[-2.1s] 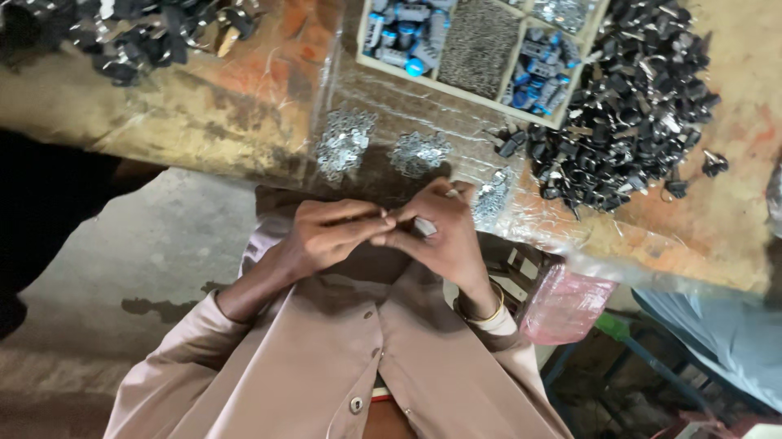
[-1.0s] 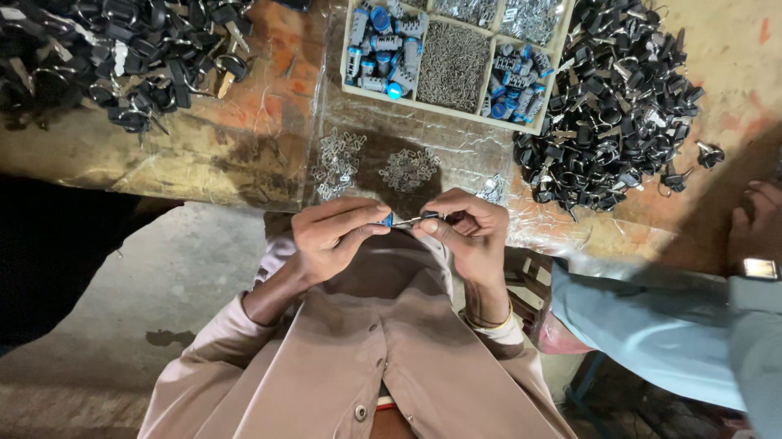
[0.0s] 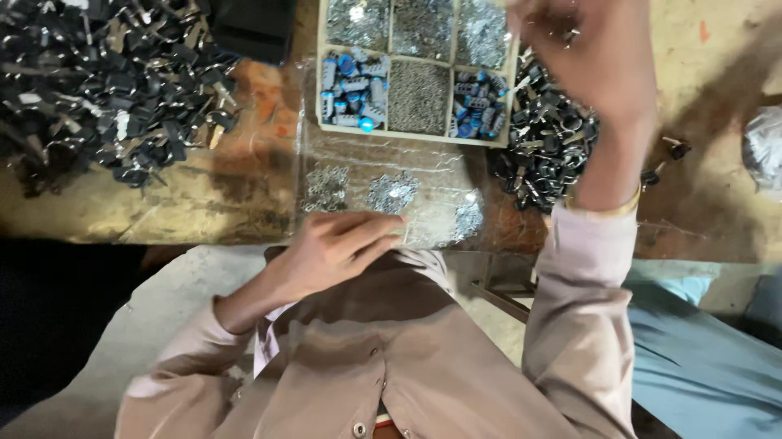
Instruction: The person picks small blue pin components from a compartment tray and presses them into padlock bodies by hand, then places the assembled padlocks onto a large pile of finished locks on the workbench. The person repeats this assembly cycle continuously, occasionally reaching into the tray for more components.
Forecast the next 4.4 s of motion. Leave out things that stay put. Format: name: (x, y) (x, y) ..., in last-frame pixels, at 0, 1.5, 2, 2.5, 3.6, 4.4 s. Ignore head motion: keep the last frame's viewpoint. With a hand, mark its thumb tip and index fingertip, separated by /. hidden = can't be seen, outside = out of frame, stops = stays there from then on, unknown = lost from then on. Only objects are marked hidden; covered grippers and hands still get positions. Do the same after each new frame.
blue-capped lock cylinder: hidden (422, 79) (406, 68) (408, 58) (403, 59) (401, 59)
black-headed keys on a ring: hidden (483, 146) (468, 135) (453, 123) (453, 123) hidden
left hand: (395, 240)/(398, 223) (415, 88)/(415, 64) (400, 82)/(402, 57) (407, 70)/(404, 43) (403, 69)/(399, 46) (401, 68)/(399, 47)
right hand: (528, 35)/(523, 22) (458, 160)/(472, 147) (425, 89)/(430, 80) (426, 57)/(425, 50) (419, 60)/(416, 47) (416, 62)/(414, 45)

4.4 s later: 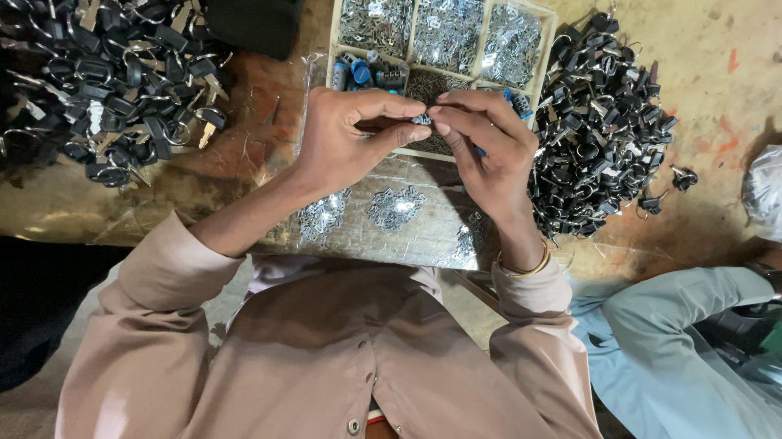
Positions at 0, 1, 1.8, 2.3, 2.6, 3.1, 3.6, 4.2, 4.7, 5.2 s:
right hand: (437, 123)/(438, 109) (435, 124)/(439, 115) (447, 119)/(447, 115) (435, 122)/(430, 120) (449, 115)/(447, 101) (452, 107)/(461, 102) (437, 123)/(435, 107) (451, 110)/(458, 106) (455, 121)/(456, 110) (446, 119)/(451, 112)

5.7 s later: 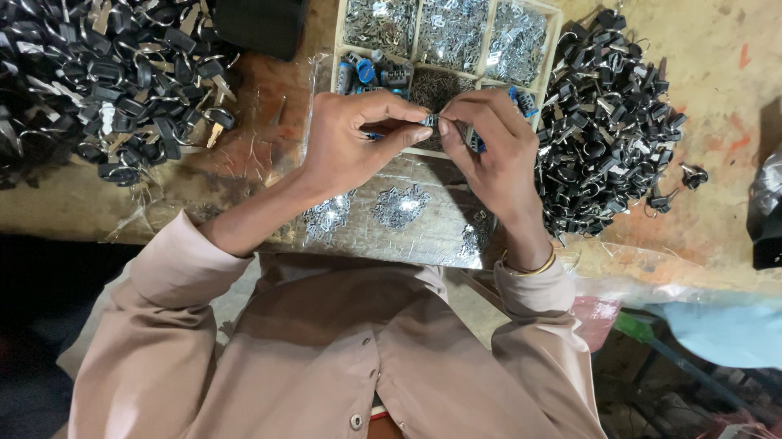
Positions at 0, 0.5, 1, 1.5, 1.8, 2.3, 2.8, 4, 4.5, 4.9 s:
blue-capped lock cylinder: (430, 121) (436, 122) (433, 123) (421, 153) (367, 258) (376, 263) (374, 263) (371, 264) (372, 264) (381, 272)
left hand: (424, 131)/(422, 113) (423, 132)/(420, 118) (423, 133)/(422, 118) (405, 160)/(397, 148) (357, 267)/(349, 254) (364, 273)/(364, 258) (362, 273)/(362, 258) (363, 274)/(360, 260) (359, 277)/(359, 263) (372, 283)/(369, 271)
right hand: (439, 122)/(448, 111) (451, 124)/(457, 113) (494, 119)/(487, 94) (470, 232)/(479, 214) (434, 280)/(460, 273) (420, 279)/(425, 275) (385, 271)/(399, 251) (406, 282)/(407, 275) (381, 272)/(395, 262) (436, 265)/(452, 256)

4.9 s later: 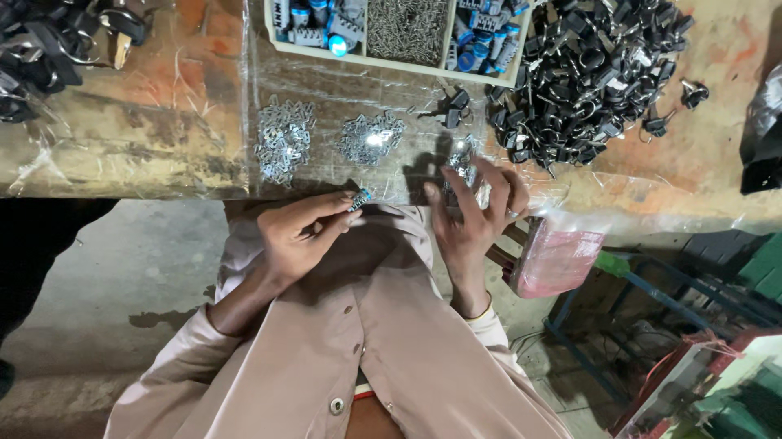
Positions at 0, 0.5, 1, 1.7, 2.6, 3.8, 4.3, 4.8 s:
blue-capped lock cylinder: (359, 200) (351, 194) (349, 195) (352, 192) (350, 194) (351, 196) (340, 195) (344, 195)
left hand: (350, 214)/(344, 199) (345, 211)/(336, 192) (343, 209)/(336, 193) (341, 209)/(338, 195) (342, 210)/(337, 193) (340, 209)/(334, 196) stops
right hand: (422, 189)/(439, 176) (406, 213)/(439, 177) (395, 215)/(400, 208) (357, 207)/(361, 194) (402, 213)/(405, 204) (353, 212)/(372, 200) (372, 210)/(395, 171) (398, 204)/(390, 191)

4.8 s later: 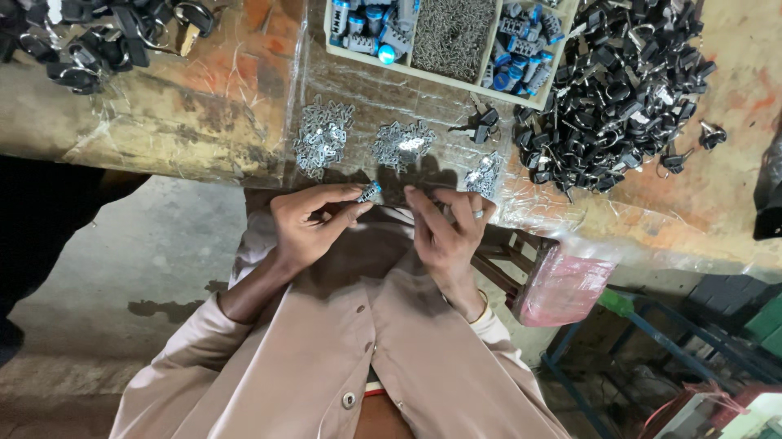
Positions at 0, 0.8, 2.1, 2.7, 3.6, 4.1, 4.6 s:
blue-capped lock cylinder: (369, 193) (372, 190) (367, 190) (373, 191) (379, 205) (384, 224) hidden
black-headed keys on a ring: (481, 123) (481, 123) (481, 123) (481, 123) (467, 198) (422, 223) hidden
left hand: (359, 207)/(356, 191) (353, 208)/(357, 193) (361, 206)/(355, 188) (360, 207)/(357, 192) (374, 209)/(380, 191) (385, 231)/(381, 212) (400, 234)/(403, 214)
right hand: (420, 207)/(415, 192) (378, 206)/(390, 184) (394, 198)/(397, 183) (376, 204)/(406, 182) (450, 203)/(459, 187) (410, 231)/(405, 217) unknown

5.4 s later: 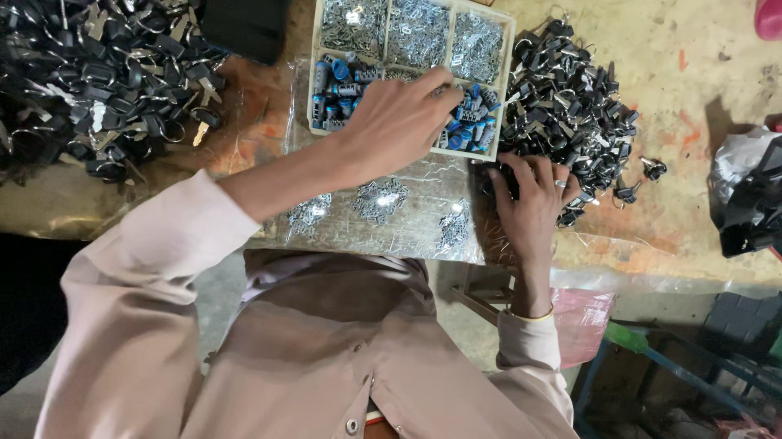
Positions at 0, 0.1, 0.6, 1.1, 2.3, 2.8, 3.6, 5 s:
black-headed keys on a ring: hidden (492, 181) (478, 189) (454, 172) (444, 152) (444, 152) (444, 152) hidden
left hand: (428, 115)/(445, 97) (421, 107)/(447, 87) (456, 99)/(464, 86) (402, 104)/(402, 83) (392, 89)/(398, 63) (396, 89)/(394, 66) (397, 89)/(394, 68) (395, 94)/(392, 74)
right hand: (497, 173)/(505, 159) (504, 169)/(509, 160) (489, 183)/(494, 175) (454, 184)/(452, 170) (430, 88)/(435, 76) (422, 83)/(417, 73) (420, 82)/(418, 70) (405, 92)/(406, 74)

